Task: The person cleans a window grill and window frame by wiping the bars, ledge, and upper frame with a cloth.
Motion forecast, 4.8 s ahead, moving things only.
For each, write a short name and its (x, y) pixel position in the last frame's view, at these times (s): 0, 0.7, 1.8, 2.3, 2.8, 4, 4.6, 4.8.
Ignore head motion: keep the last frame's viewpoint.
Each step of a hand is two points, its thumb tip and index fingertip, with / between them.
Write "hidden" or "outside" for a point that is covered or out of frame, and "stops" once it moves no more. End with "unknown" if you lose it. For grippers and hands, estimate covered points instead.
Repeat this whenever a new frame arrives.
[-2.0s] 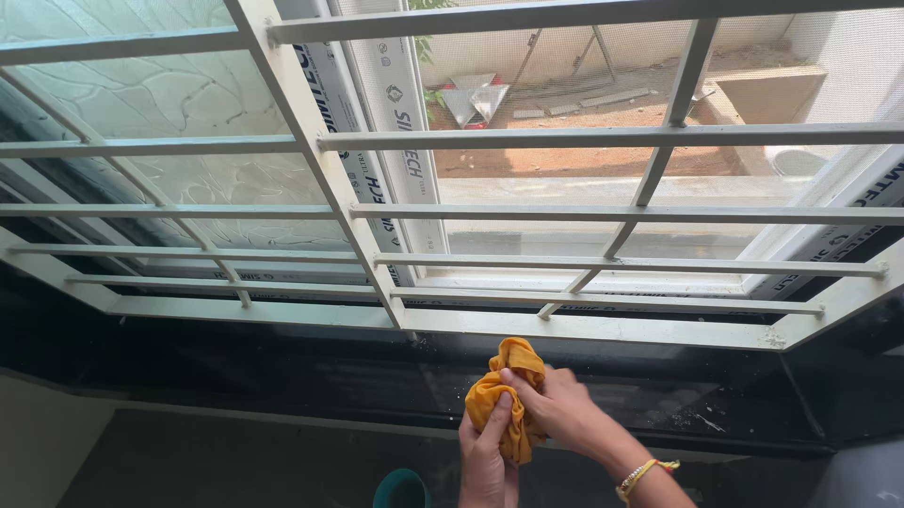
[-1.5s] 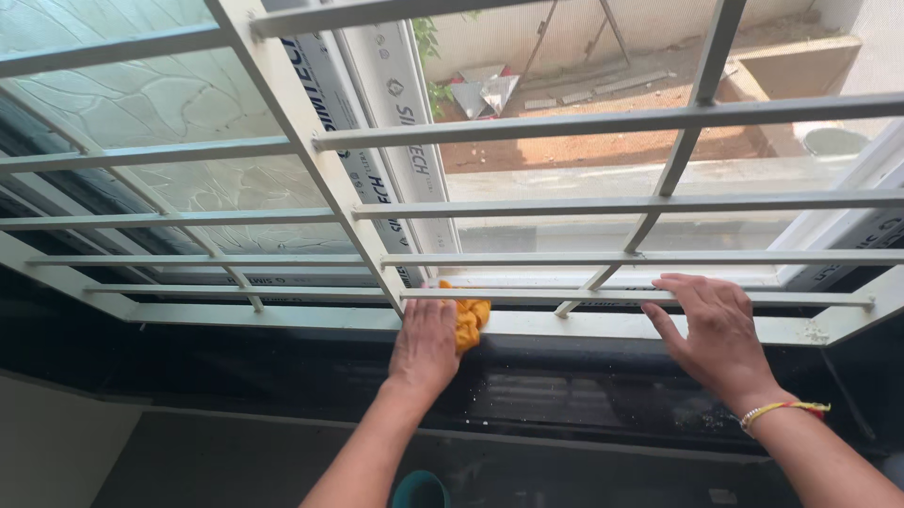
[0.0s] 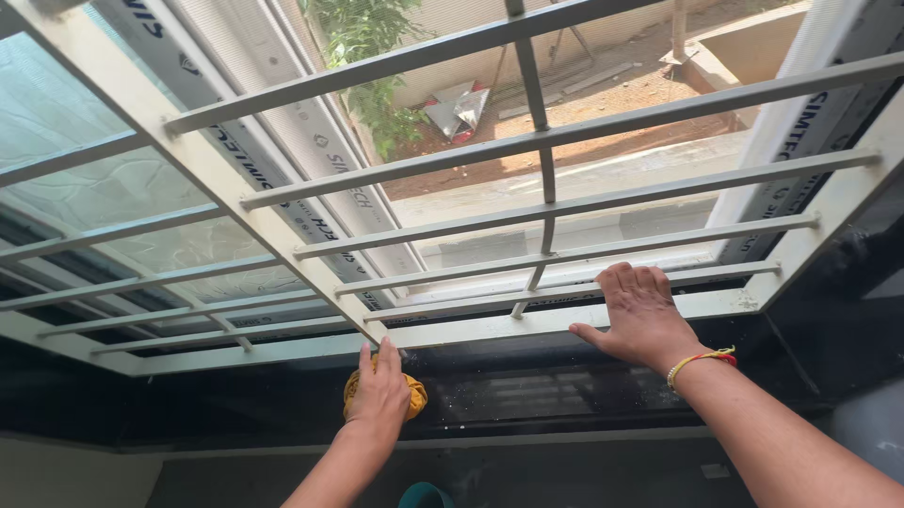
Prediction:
yellow-orange cloth: (386, 397) (470, 448) (701, 68) hidden hidden hidden hidden hidden
left hand: (391, 405)/(388, 371) (482, 477)/(457, 463) (569, 116)/(613, 63) unknown
right hand: (575, 334)/(607, 282) (587, 342)/(607, 281) (733, 236)/(854, 69) unknown

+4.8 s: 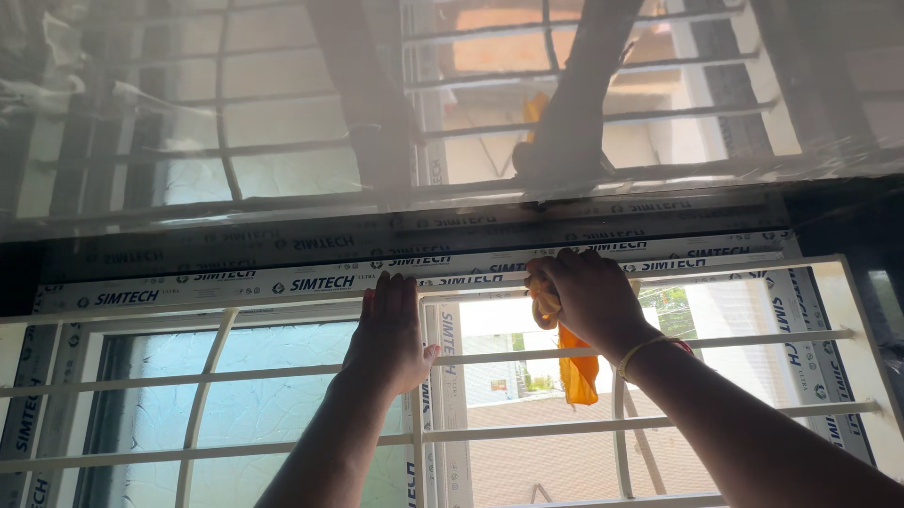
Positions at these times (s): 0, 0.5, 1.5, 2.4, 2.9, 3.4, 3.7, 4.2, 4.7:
yellow-orange cloth: (565, 327) (433, 343) (507, 342) (730, 315) (711, 322) (715, 338) (814, 328) (801, 304) (812, 357)
left hand: (436, 347)/(407, 276) (437, 352)/(403, 276) (434, 350)/(403, 275) (431, 345)/(407, 272) (693, 330)/(638, 252) (690, 350)/(643, 255) (695, 356)/(637, 261) (695, 353)/(638, 260) (763, 449)/(736, 356)
right hand: (541, 296)/(533, 274) (426, 306)/(419, 272) (498, 300)/(498, 286) (722, 296)/(698, 259) (712, 290)/(692, 249) (692, 281)/(684, 268) (811, 277)/(789, 245) (817, 296)/(815, 245) (831, 390)/(833, 326)

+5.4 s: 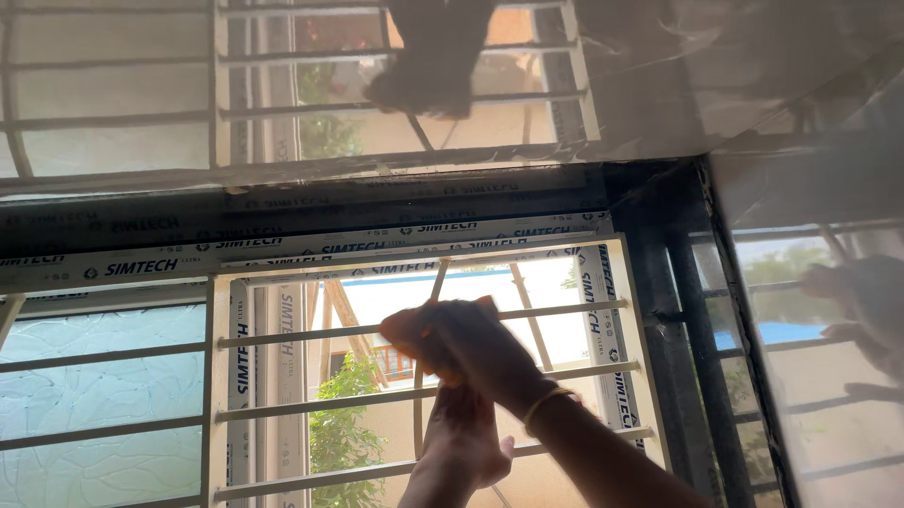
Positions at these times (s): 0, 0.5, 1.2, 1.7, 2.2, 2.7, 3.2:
yellow-orange cloth: (424, 336) (539, 340) (482, 322) (425, 408) (565, 301) (571, 316) (585, 321)
left hand: (507, 442)/(480, 374) (514, 442)/(484, 372) (530, 439)/(471, 366) (404, 377)/(410, 362) (545, 311)/(546, 286) (563, 311)/(576, 294) (578, 320)/(586, 304)
right hand: (432, 347)/(416, 325) (543, 337)/(544, 330) (482, 336)/(501, 292) (415, 479)/(400, 373) (556, 397)/(578, 359) (558, 408)/(576, 358) (559, 423)/(575, 345)

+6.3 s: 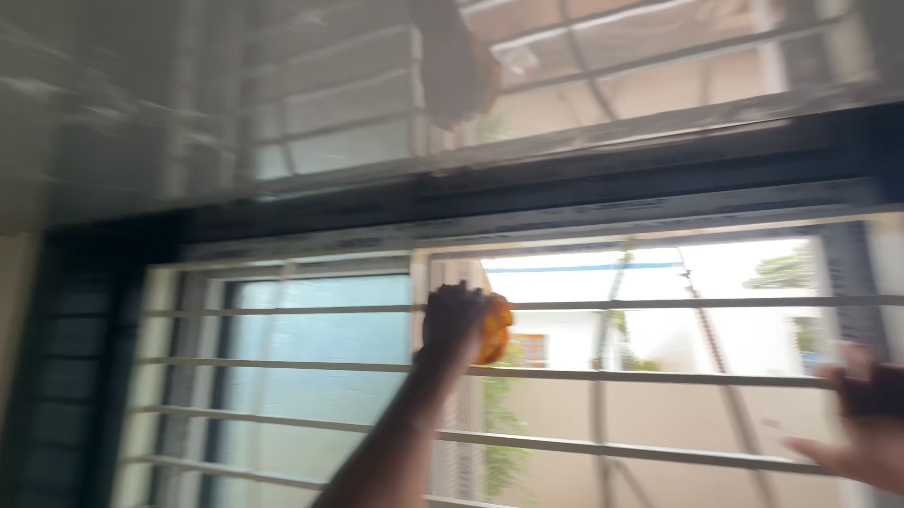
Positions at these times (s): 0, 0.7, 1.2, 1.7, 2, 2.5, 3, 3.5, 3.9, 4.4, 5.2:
yellow-orange cloth: (487, 327) (847, 334) outside (758, 346) (842, 430) outside outside outside outside outside (866, 232)
left hand: (483, 326)/(478, 304) (839, 330)/(819, 302) (895, 356)/(873, 315) (745, 332)/(745, 314) (804, 410)/(777, 324) outside outside outside/(888, 303) outside/(834, 299) (829, 404)/(763, 344) (856, 446)/(768, 363)
right hand: (805, 452)/(836, 375) (765, 441)/(791, 363) (783, 428)/(804, 369) (763, 440)/(793, 357) (793, 418)/(780, 376) outside outside (872, 357)/(903, 287) outside (864, 237)/outside (838, 245)/(874, 171)

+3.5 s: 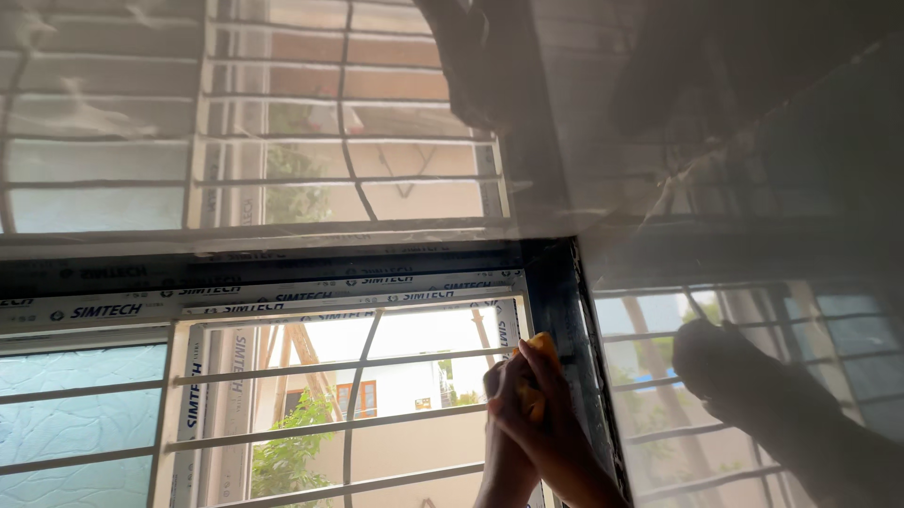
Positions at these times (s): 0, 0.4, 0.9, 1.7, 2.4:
yellow-orange cloth: (531, 381) (549, 387) (534, 287) (526, 307) (522, 326)
left hand: (550, 395)/(523, 356) (564, 439)/(502, 354) (505, 426)/(477, 386) (515, 453)/(479, 400) (510, 460)/(477, 401)
right hand: (504, 395)/(529, 346) (533, 388)/(562, 347) (517, 313)/(542, 276) (515, 315)/(527, 269) (517, 328)/(531, 303)

